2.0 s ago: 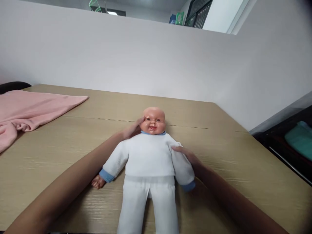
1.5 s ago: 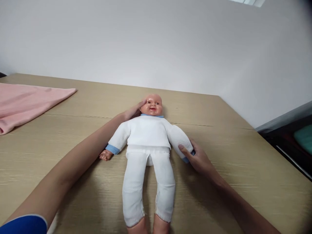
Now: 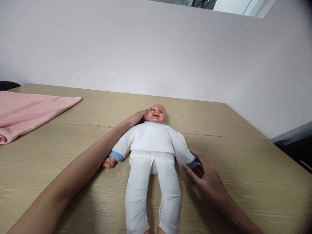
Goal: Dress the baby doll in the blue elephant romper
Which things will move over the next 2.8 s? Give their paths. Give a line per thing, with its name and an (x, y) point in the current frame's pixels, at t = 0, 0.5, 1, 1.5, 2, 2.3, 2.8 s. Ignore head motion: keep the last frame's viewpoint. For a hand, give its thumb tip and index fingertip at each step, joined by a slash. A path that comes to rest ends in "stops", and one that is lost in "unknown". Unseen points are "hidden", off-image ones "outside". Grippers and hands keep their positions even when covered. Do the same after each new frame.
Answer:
left hand: (153, 107)/(158, 115) (143, 115)/(141, 114) (143, 171)/(133, 148) (142, 163)/(134, 143) (143, 157)/(137, 147) (143, 160)/(135, 148) (138, 152)/(130, 142)
right hand: (185, 164)/(187, 152) (184, 164)/(189, 149) (164, 177)/(168, 148) (165, 173)/(173, 151) (167, 162)/(170, 150) (169, 164)/(172, 153) (174, 159)/(175, 153)

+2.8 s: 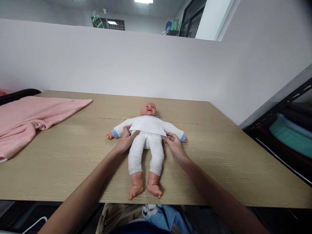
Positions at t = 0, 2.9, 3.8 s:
blue elephant romper: (166, 217) (167, 231) (163, 224)
left hand: (138, 130)/(132, 126) outside (170, 211)/(161, 190)
right hand: (162, 135)/(164, 133) (187, 227)/(185, 223) (210, 183)/(198, 177)

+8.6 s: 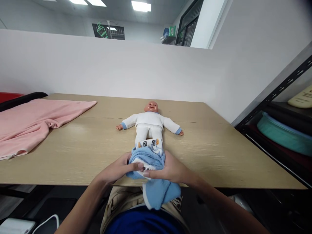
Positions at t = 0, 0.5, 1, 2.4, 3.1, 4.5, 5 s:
blue elephant romper: (151, 168) (149, 167) (146, 176) (152, 159) (155, 155) (157, 151) (161, 154)
left hand: (145, 165)/(143, 166) (138, 154)/(138, 151) (137, 163)/(137, 161) (138, 143)/(136, 144) (156, 148)/(154, 144) (155, 142)/(155, 148) (158, 151)/(162, 146)

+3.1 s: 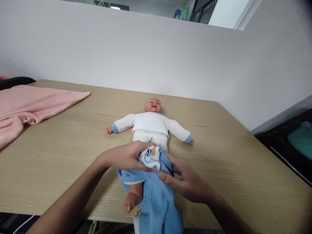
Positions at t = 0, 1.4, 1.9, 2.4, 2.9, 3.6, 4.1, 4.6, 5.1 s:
blue elephant romper: (155, 185) (159, 178) (164, 178) (165, 189) (166, 182) (161, 175) (161, 170) (155, 171) (150, 156)
left hand: (157, 175)/(155, 165) (157, 167)/(156, 169) (160, 174)/(166, 166) (157, 189)/(161, 175) (162, 186)/(168, 160) (156, 180)/(170, 157) (164, 189)/(171, 167) (140, 176)/(133, 170) (140, 144)/(139, 142)
right hand: (157, 176)/(154, 167) (175, 179)/(164, 177) (175, 181)/(176, 167) (175, 196)/(173, 173) (179, 194)/(180, 176) (172, 189)/(178, 171) (175, 186)/(173, 164) (168, 155)/(167, 151) unknown

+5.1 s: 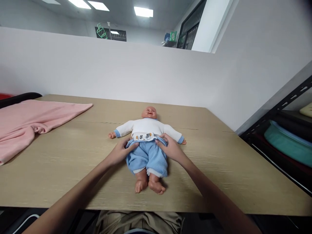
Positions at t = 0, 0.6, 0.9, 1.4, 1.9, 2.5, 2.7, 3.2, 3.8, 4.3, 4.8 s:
blue elephant romper: (147, 154) (146, 145) (148, 149) (145, 143) (148, 150) (148, 145) (149, 148) (146, 149) (149, 146) (151, 147) (148, 145)
left hand: (139, 143)/(137, 143) (141, 131)/(142, 132) (134, 134)/(135, 134) (135, 125)/(135, 128) (133, 133)/(136, 131) (133, 127)/(134, 129) (135, 131)/(139, 132) (133, 133)/(134, 132) (132, 131)/(135, 128) (132, 127)/(133, 132) (127, 128)/(129, 129)

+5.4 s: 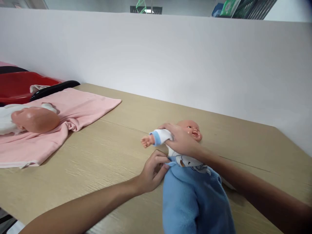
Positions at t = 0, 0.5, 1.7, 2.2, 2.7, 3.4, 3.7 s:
baby doll in white outfit with blue cuffs: (189, 169) (188, 177) (193, 172) (193, 171) (191, 172) (186, 166) (187, 167)
blue elephant romper: (194, 194) (194, 204) (200, 200) (205, 202) (200, 197) (193, 192) (193, 192)
left hand: (167, 165)/(170, 163) (157, 154)/(158, 154) (174, 141)/(170, 143) unknown
right hand: (166, 139)/(157, 133) (177, 151)/(163, 147) (181, 143)/(181, 144) (183, 139)/(183, 141) (195, 150)/(194, 152) (221, 176)/(221, 160) (238, 195)/(234, 180)

